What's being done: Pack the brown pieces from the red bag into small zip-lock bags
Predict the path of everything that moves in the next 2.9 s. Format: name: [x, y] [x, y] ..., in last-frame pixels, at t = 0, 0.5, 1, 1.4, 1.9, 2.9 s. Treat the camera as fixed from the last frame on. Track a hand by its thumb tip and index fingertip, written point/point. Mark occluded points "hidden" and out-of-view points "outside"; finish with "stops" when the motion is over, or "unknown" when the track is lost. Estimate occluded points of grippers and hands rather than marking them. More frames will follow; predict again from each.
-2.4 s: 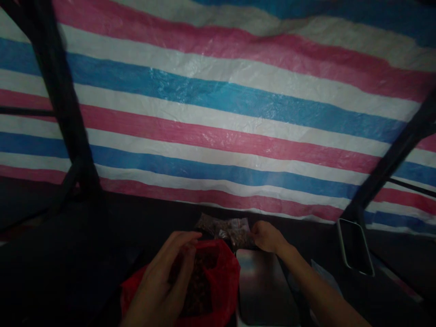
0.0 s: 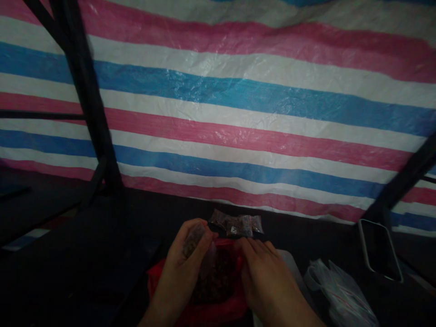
small clear zip-lock bag: [199, 247] [211, 251] [207, 243] [214, 248] [207, 244] [197, 242]
red plastic bag of brown pieces: [204, 283] [210, 282] [214, 284] [214, 286] [213, 283] [210, 290]
left hand: [212, 227]/[206, 225] [216, 229]/[218, 234] [225, 228]/[221, 235] [228, 226]/[219, 233] [219, 219]/[213, 228] [168, 210]/[192, 213]
right hand: [248, 266]/[232, 254] [250, 253]/[237, 244] [254, 249]/[240, 242] [252, 248]/[238, 231] [253, 248]/[239, 229] [215, 244]/[213, 241]

